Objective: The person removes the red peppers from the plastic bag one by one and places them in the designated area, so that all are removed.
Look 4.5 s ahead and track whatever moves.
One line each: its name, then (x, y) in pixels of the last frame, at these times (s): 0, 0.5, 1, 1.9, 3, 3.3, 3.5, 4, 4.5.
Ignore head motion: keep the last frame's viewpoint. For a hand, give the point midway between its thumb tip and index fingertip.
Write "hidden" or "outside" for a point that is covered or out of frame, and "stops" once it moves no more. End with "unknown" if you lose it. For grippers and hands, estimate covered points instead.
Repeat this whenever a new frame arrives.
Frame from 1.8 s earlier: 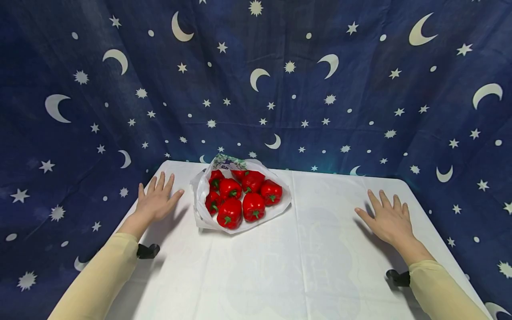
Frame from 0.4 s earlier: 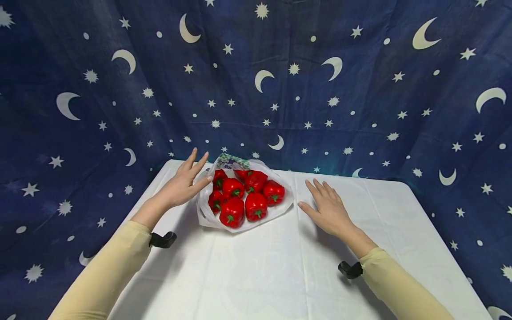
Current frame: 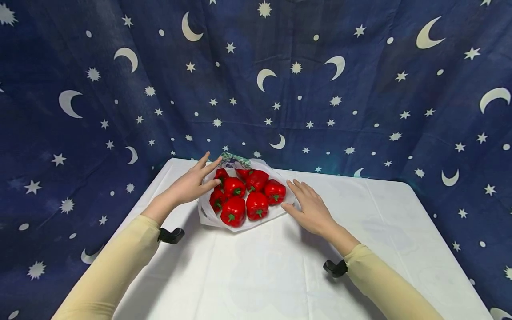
right hand: (287, 193) (269, 198) (268, 201) (265, 204) (258, 202) (258, 204) (257, 202) (252, 204) (254, 205)

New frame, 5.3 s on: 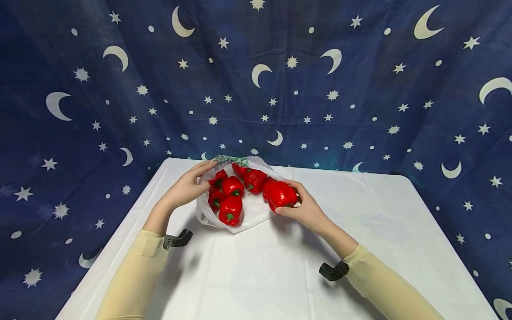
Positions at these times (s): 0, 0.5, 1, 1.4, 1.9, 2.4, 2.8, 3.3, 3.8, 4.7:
red bell pepper: (282, 196) (310, 185) (314, 182) (312, 183) stops
right hand: (282, 195) (315, 181) (318, 179) (315, 179) (314, 180) (313, 180) (312, 180) (314, 180) (327, 167) (265, 191)

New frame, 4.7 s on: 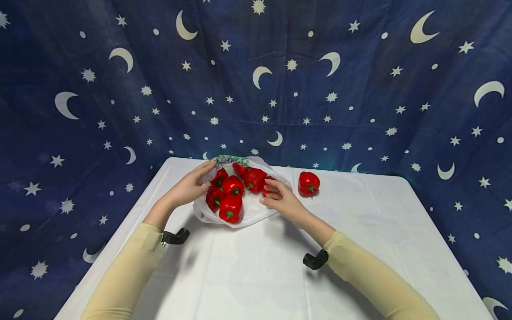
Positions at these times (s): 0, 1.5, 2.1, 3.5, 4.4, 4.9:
right hand: (265, 190) (241, 199) (239, 202) (241, 203) (237, 205) (236, 206)

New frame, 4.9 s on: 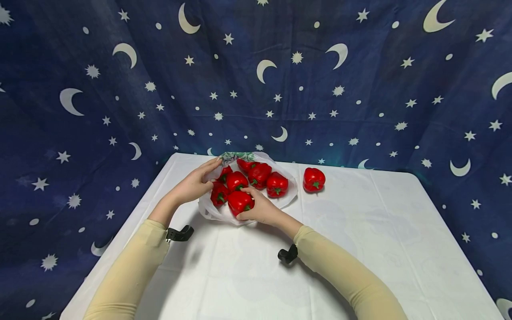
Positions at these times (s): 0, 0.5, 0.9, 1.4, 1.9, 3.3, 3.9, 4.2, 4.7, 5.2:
red bell pepper: (241, 204) (240, 204) (240, 203) (250, 200) (269, 195) (343, 174) (343, 179) stops
right hand: (240, 203) (238, 204) (238, 204) (248, 200) (269, 195) (346, 172) (346, 177) (345, 178) unknown

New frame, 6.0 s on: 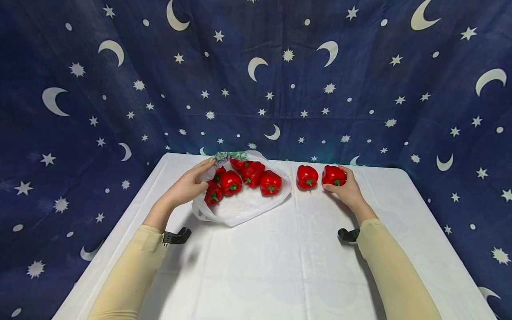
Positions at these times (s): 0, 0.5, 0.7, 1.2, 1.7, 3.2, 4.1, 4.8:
right hand: (337, 176) (339, 174) (340, 174) (345, 164) (302, 173) (272, 184) (267, 185) (268, 189)

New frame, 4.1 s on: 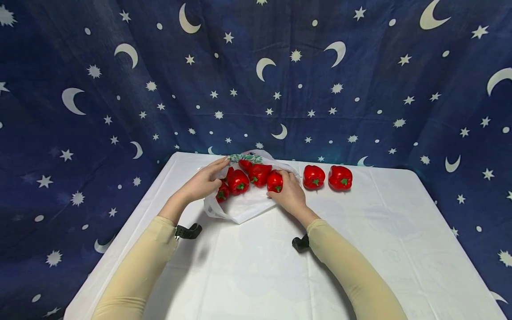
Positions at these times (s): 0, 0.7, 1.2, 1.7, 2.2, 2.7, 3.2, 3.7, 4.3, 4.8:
red bell pepper: (275, 182) (276, 187) (278, 186) (281, 184) (291, 183) (308, 178) (338, 170) (366, 166) (375, 172) (373, 178)
right hand: (274, 184) (275, 188) (275, 187) (279, 184) (287, 184) (307, 179) (341, 169) (369, 166) (379, 172) (378, 178)

